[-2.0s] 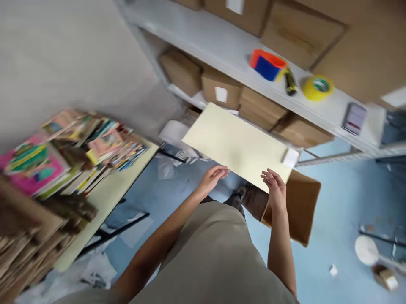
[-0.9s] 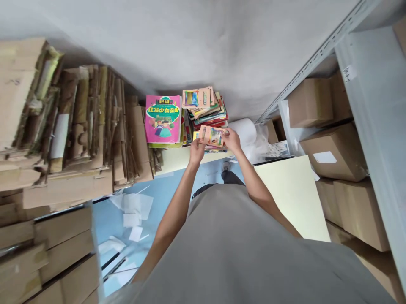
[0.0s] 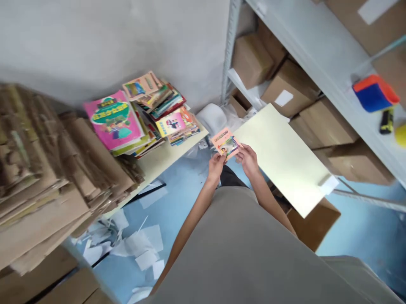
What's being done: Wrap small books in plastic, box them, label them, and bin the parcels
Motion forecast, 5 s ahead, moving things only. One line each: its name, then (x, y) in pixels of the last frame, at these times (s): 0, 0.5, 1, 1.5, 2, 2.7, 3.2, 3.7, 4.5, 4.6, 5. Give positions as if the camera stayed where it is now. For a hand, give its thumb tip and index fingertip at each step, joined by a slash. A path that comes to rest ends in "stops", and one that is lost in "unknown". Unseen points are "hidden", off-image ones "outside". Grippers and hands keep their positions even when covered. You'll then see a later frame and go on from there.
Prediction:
small pink book: (225, 144) (279, 161) (332, 154) (344, 158) (362, 163) (329, 136) (324, 114) (314, 116) (317, 128) (315, 129) (323, 127)
left hand: (226, 150)/(225, 153) (270, 164)/(266, 163) (321, 158)/(310, 156) (340, 162)/(323, 159) (352, 179)/(346, 171) (321, 139)/(308, 139) (315, 124)/(312, 118) (309, 116)/(297, 122) (307, 125)/(297, 129) (306, 128)/(295, 130) (318, 143)/(310, 141)
right hand: (238, 146)/(240, 146) (287, 175)/(283, 174) (337, 171)/(326, 170) (342, 170)/(334, 169) (350, 166)/(340, 163) (341, 144)/(330, 140) (332, 120)/(314, 123) (328, 125)/(317, 127) (325, 133)/(309, 134) (325, 134)/(311, 135) (327, 136)/(306, 133)

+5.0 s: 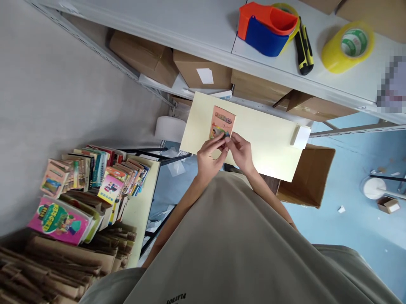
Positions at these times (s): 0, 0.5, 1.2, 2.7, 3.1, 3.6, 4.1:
small pink book: (222, 127) (229, 133) (227, 130) (223, 135) (223, 136) (226, 132) (222, 123)
left hand: (229, 146)/(227, 141) (218, 135)/(215, 134) (220, 134)/(217, 130) (211, 138)/(205, 140) (211, 138)/(211, 134) (218, 128)/(222, 132) (226, 141)/(225, 130)
right hand: (226, 139)/(219, 133) (243, 135)/(235, 130) (236, 131)/(231, 127) (237, 138)/(236, 134) (235, 139)/(232, 136) (237, 135)/(233, 137) (220, 134)/(215, 133)

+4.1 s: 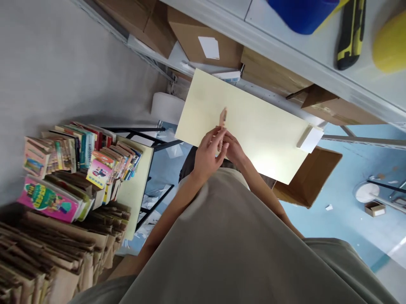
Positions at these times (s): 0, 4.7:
small pink book: (223, 120) (207, 95)
left hand: (225, 144)/(225, 130) (255, 159)/(257, 164)

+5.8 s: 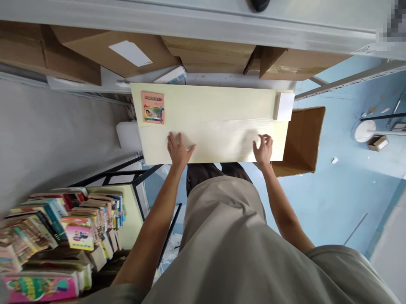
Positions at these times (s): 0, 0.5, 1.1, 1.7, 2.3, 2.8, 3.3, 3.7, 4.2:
small pink book: (153, 108) (154, 109) (253, 137) (254, 136) (250, 138) (247, 133) (247, 138) (248, 136) (242, 137)
translucent white plastic wrapping sheet: (208, 142) (207, 141) (207, 141) (205, 141) (208, 139) (198, 140) (195, 140) (195, 140) (192, 139)
left hand: (196, 146)/(182, 134) (157, 115)/(145, 110) (249, 142)/(246, 144) (246, 142)/(245, 144) (241, 143)/(242, 144) (243, 136)/(240, 146) (241, 136)/(237, 140) (255, 150)/(251, 142) (242, 150)/(241, 150)
right hand: (255, 142)/(258, 135) (241, 146)/(242, 141) (256, 135)/(255, 139) (267, 138)/(266, 139) (269, 137)/(265, 137) (243, 142)/(240, 141) (249, 131)/(253, 137) (253, 134)/(254, 137) (240, 137)/(242, 133)

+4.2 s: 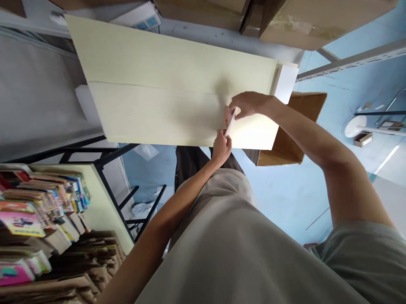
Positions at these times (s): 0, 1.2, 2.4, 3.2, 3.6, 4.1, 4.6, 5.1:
small pink book: (228, 120) (219, 123) (225, 118) stops
black and yellow utility knife: hidden hidden outside (226, 118) (216, 109) (213, 108) (214, 118) (218, 139)
left hand: (228, 135)/(226, 135) (207, 127)/(209, 121) outside (211, 125)/(216, 125) (203, 112)/(211, 101) (203, 110)/(212, 100) (203, 111)/(212, 101) (206, 116)/(212, 102)

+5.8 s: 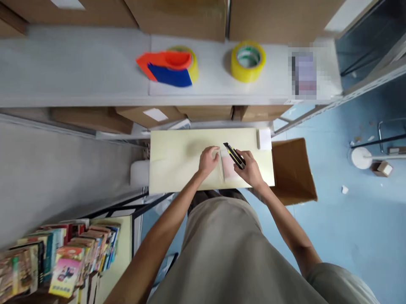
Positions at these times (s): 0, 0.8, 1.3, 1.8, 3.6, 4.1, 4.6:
small pink book: (229, 165) (229, 165) (231, 164) (236, 163) (188, 154) (160, 151) (149, 141)
black and yellow utility knife: (235, 156) (209, 68) (220, 79) stops
left hand: (216, 153)/(220, 149) (222, 149)/(225, 143) (227, 178)/(229, 168) (228, 174)/(226, 167) (164, 161)/(163, 150) (135, 150)/(152, 148) (127, 140)/(143, 147)
right hand: (236, 164)/(234, 150) (214, 72)/(214, 70) (238, 165)/(241, 163) (236, 162)/(241, 161) (185, 148)/(190, 158) (149, 143)/(165, 153) (135, 146)/(152, 139)

